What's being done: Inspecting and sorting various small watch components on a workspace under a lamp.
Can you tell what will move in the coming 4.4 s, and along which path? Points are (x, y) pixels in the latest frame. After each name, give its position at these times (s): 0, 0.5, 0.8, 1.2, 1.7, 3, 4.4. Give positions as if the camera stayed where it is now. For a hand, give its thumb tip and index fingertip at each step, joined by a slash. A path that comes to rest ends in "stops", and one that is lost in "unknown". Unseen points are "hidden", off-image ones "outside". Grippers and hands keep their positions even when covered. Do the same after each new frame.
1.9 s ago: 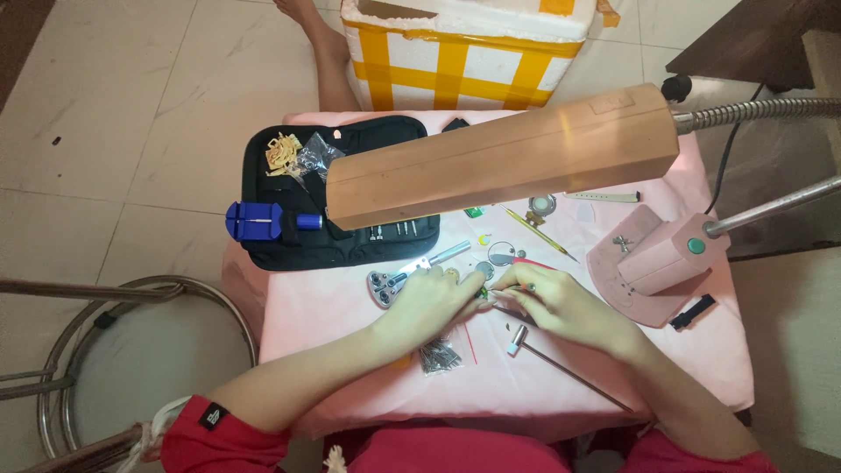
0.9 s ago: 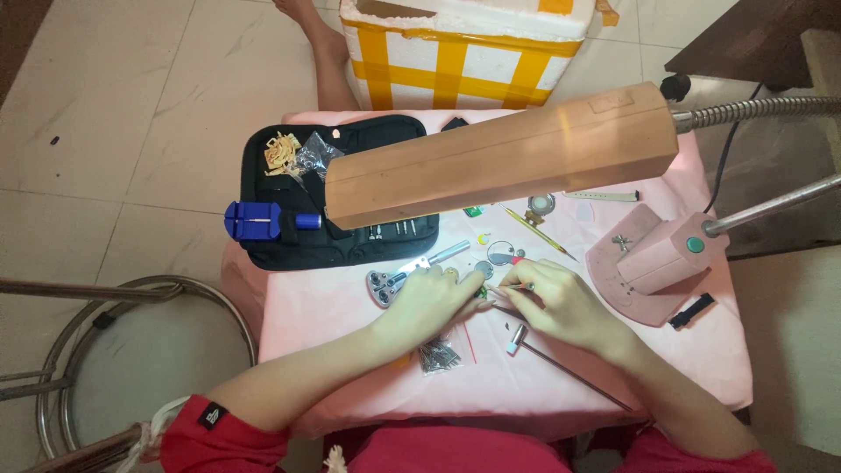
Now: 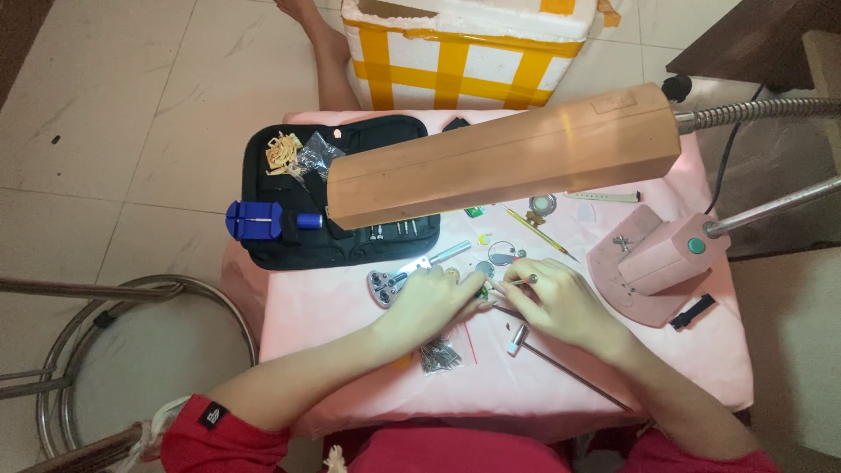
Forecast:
dark metal tweezers: (515, 315) (515, 315) (515, 315) (515, 315) (515, 315) (541, 290) (526, 294)
right hand: (502, 287)/(508, 285) (508, 300)/(507, 292) (512, 302)/(505, 292) (530, 290)/(525, 282) (538, 294)/(533, 280) (526, 294)/(511, 265) (511, 297)/(500, 277)

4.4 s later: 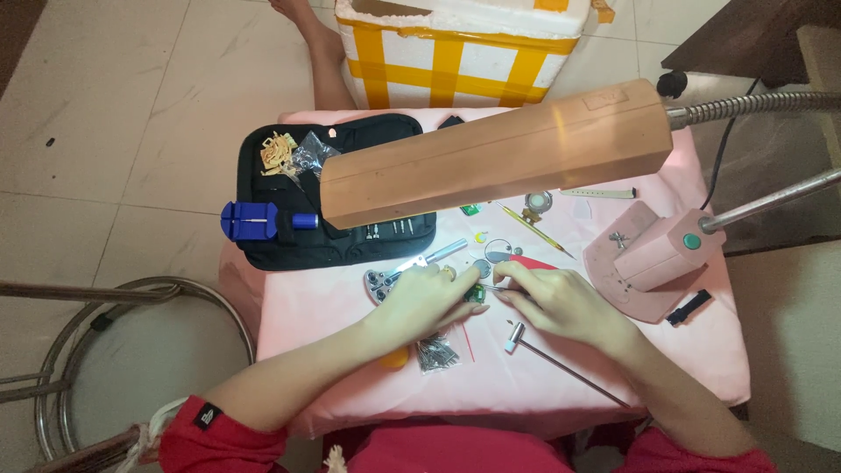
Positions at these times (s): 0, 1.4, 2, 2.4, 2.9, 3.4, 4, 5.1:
small precision screwdriver: hidden hidden hidden hidden (527, 287) (528, 285) (528, 287) (535, 268)
left hand: (481, 304)/(477, 270) (481, 305)/(477, 271) (477, 306)/(484, 266) (482, 303)/(472, 271) (483, 301)/(474, 271) (483, 307)/(467, 272) (469, 303)/(459, 280) (473, 304)/(461, 279)
right hand: (508, 295)/(496, 275) (514, 284)/(502, 264) (521, 295)/(511, 277) (519, 304)/(514, 289) (530, 295)/(525, 283) (533, 292)/(526, 277) (528, 297)/(520, 280) (509, 273)/(505, 270)

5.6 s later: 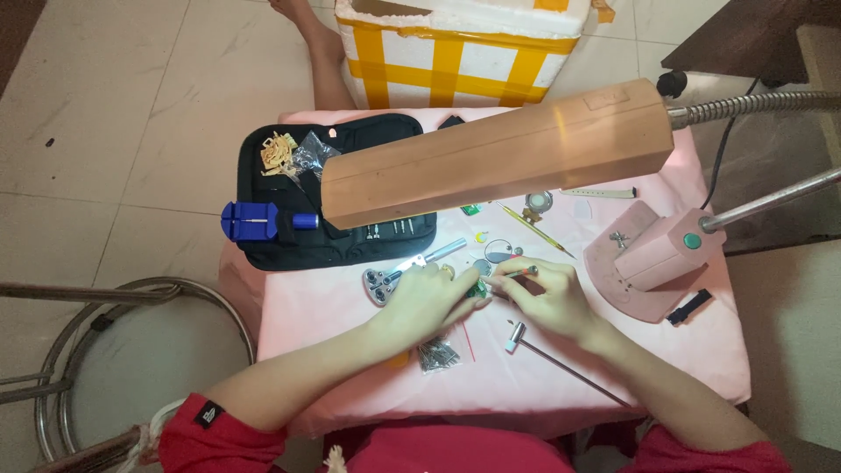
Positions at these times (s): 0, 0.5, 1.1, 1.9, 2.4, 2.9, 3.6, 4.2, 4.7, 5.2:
right hand: (497, 276)/(496, 278) (493, 279)/(494, 283) (490, 281)/(492, 284) (497, 288)/(491, 287) (499, 281)/(498, 276) (499, 283)/(502, 287) (502, 287)/(502, 291) (507, 293)/(502, 296) (511, 283)/(502, 283) (504, 283)/(499, 284)

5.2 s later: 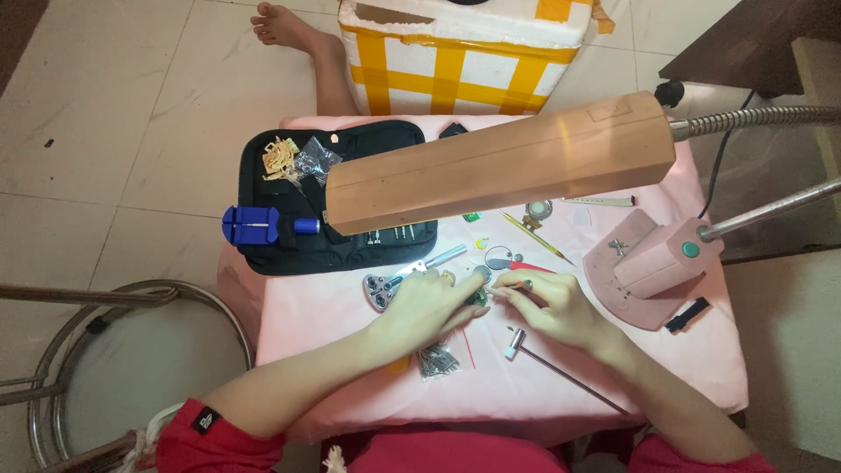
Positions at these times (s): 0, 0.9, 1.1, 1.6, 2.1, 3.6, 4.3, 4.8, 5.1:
right hand: (504, 288)/(499, 289) (501, 291)/(495, 289) (502, 293)/(497, 291) (503, 287)/(500, 283) (504, 291)/(505, 297) (507, 299)/(502, 299) (506, 294)/(511, 299) (516, 305)/(509, 303) (514, 303)/(502, 301)

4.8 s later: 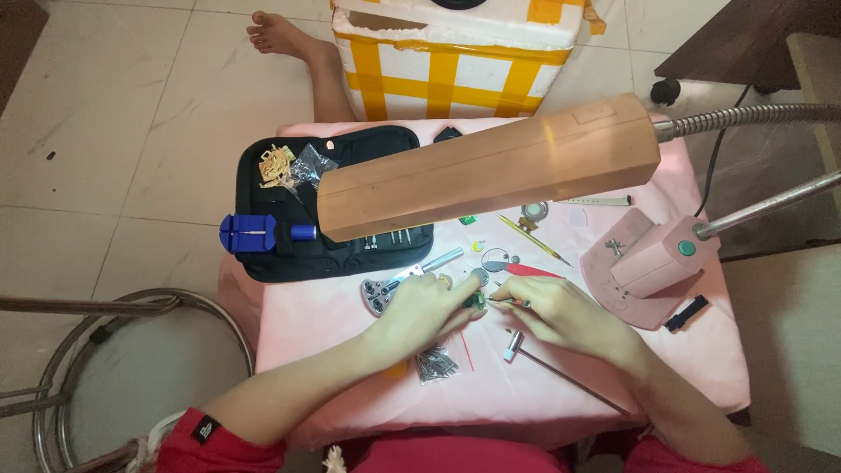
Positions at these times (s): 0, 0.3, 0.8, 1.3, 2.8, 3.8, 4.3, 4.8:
right hand: (512, 307)/(505, 305) (510, 304)/(498, 303) (497, 299)/(500, 292) (498, 295)/(501, 298) (497, 290)/(502, 293) (504, 301)/(499, 297) (505, 292)/(521, 296) (504, 314)/(522, 303)

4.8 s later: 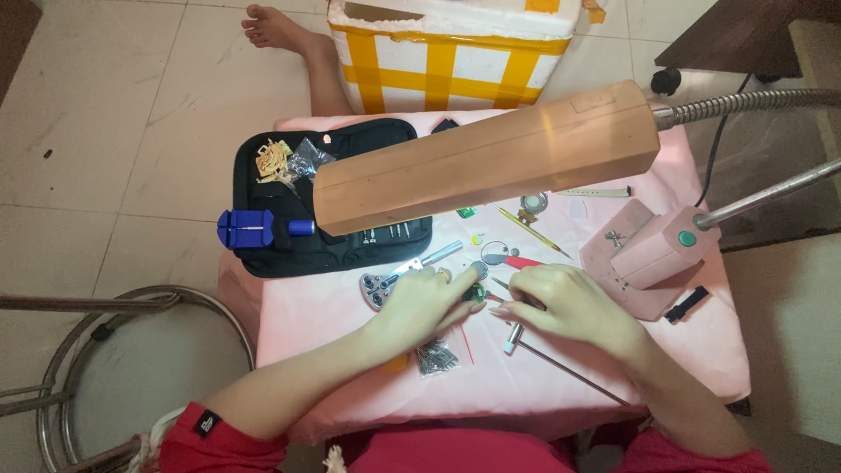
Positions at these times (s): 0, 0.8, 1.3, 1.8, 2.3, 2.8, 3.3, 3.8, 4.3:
right hand: (504, 310)/(522, 298) (523, 292)/(512, 271) (516, 295)/(517, 293) (512, 293)/(517, 293) (517, 287)/(519, 288) (513, 290)/(516, 288) (511, 288)/(515, 287) (513, 288)/(516, 288) (531, 290)/(533, 279)

